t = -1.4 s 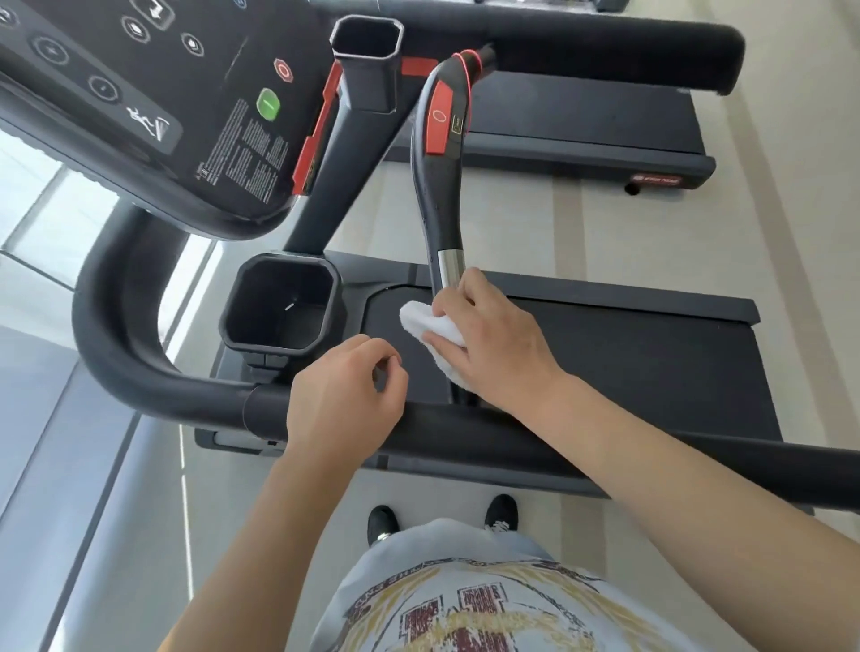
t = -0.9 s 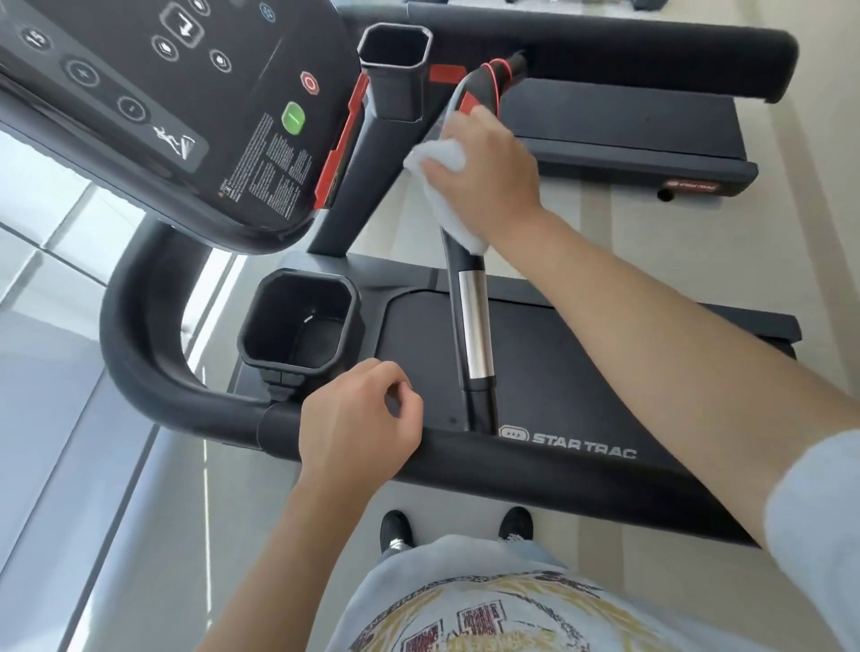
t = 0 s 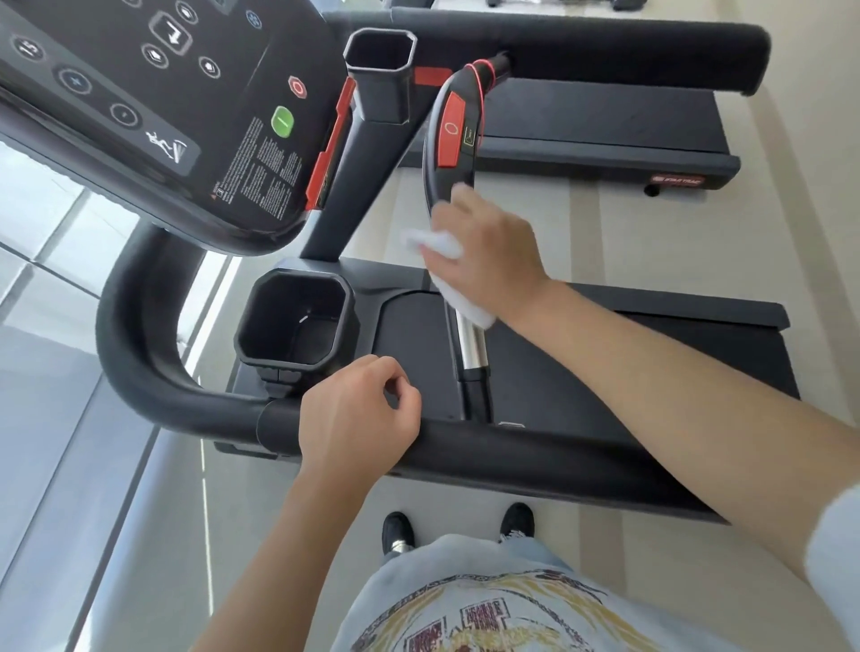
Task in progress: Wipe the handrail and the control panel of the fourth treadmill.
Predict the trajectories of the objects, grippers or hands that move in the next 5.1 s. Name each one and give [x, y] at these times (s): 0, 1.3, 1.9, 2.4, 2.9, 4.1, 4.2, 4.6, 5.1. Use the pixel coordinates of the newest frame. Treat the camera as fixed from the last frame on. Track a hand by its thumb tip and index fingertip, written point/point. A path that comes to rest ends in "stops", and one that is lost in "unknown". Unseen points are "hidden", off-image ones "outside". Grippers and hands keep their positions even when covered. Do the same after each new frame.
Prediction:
white towel: [450, 272] [476, 358] [476, 342] [450, 256] [461, 369] [454, 426] [373, 425] [231, 403] [414, 418]
left hand: [397, 385]/[400, 398] [428, 394]/[426, 416] [421, 393]/[432, 404] [421, 392]/[435, 403] [424, 393]/[435, 403] [357, 436]/[377, 413] [330, 439]/[346, 408] [228, 434]/[231, 399] [314, 439]/[318, 418]
right hand: [430, 245]/[452, 238] [464, 339]/[492, 339] [464, 318]/[483, 310] [443, 215]/[460, 207] [454, 363]/[471, 333] [445, 432]/[472, 429] [366, 438]/[394, 420] [222, 402]/[244, 395] [408, 406]/[437, 428]

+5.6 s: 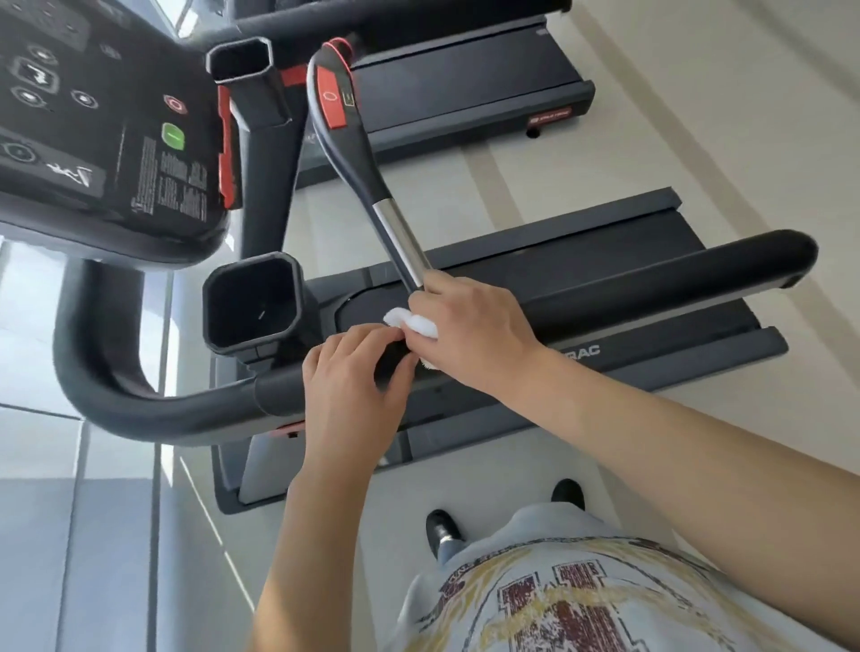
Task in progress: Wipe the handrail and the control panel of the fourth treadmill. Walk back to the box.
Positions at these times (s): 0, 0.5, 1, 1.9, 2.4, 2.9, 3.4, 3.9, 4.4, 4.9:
white towel: [413, 325] [630, 258] [792, 229] outside outside outside outside outside outside outside
left hand: [408, 357]/[401, 338] [617, 294]/[614, 272] [744, 263]/[741, 241] outside outside outside outside outside outside outside
right hand: [411, 321]/[434, 326] [625, 251]/[663, 263] [799, 217]/[820, 237] outside outside outside outside outside outside outside

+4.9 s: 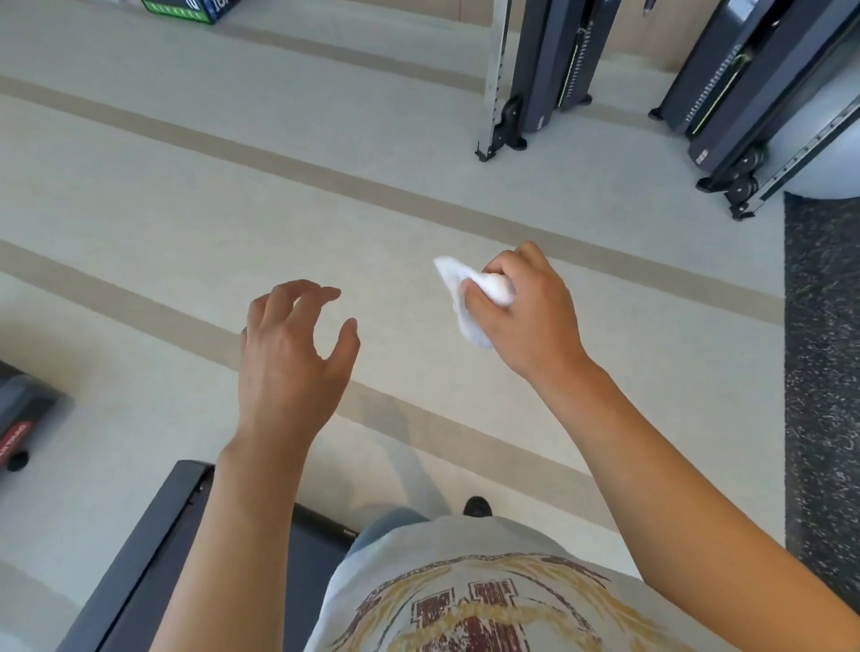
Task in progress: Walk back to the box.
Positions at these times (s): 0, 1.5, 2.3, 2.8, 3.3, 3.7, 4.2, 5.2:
white towel: [472, 294] [190, 34] outside outside outside outside outside outside
left hand: [344, 325]/[336, 297] [118, 53]/[113, 41] outside outside outside outside outside outside
right hand: [471, 285]/[490, 291] [185, 24]/[204, 30] outside outside outside outside outside outside

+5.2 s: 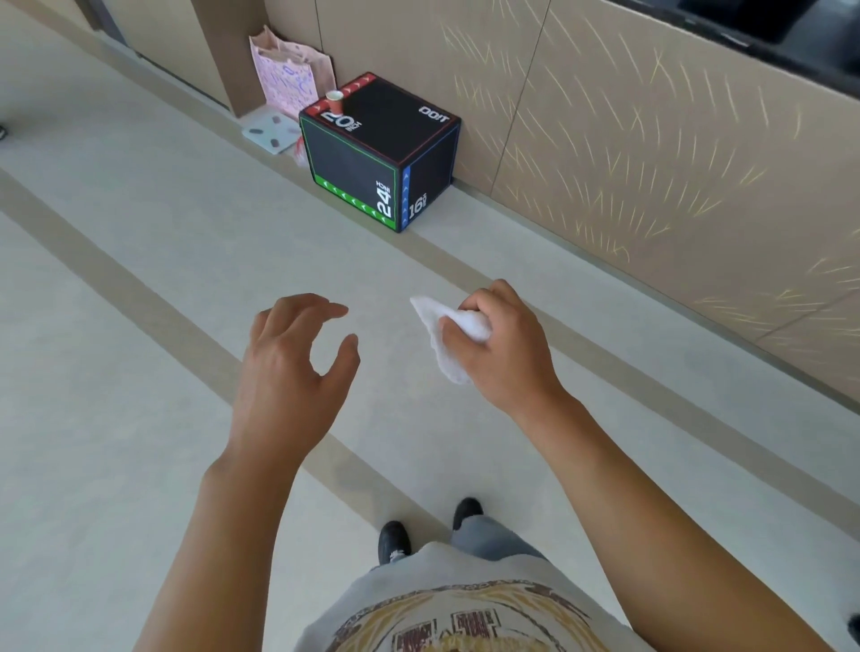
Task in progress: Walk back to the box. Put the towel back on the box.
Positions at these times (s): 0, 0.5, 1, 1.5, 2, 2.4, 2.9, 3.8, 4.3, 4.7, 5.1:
white towel: [449, 333] [444, 204] [458, 112] [406, 67] [338, 4] [333, 0] outside outside [376, 55] [387, 110] [390, 127]
left hand: [347, 342]/[343, 314] [364, 209]/[360, 190] [397, 117]/[394, 104] [358, 68]/[357, 57] outside outside outside outside [353, 35]/[357, 37] [375, 99]/[378, 95] [381, 129]/[385, 122]
right hand: [447, 324]/[471, 330] [444, 200]/[462, 203] [456, 103]/[472, 112] [404, 61]/[419, 66] outside/[350, 4] outside/[343, 0] outside outside [378, 53]/[381, 55] [389, 107]/[392, 110] [391, 124]/[395, 125]

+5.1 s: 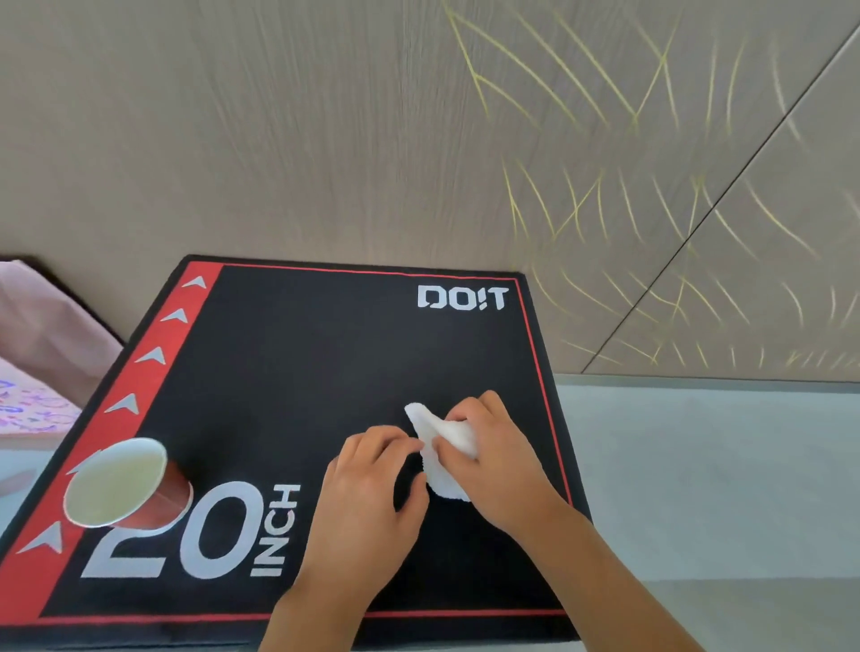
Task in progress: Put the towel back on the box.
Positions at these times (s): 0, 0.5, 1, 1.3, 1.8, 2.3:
white towel: [441, 448] [451, 447] [450, 425] [436, 424] [446, 418] [444, 307]
left hand: [417, 480]/[421, 448] [462, 475]/[446, 423] [417, 433]/[426, 417] [403, 424]/[411, 406] [403, 439]/[413, 415] [393, 352]/[406, 332]
right hand: [437, 435]/[451, 427] [461, 456]/[459, 404] [446, 463]/[456, 415] [455, 427]/[443, 406] [481, 425]/[465, 408] [499, 356]/[473, 336]

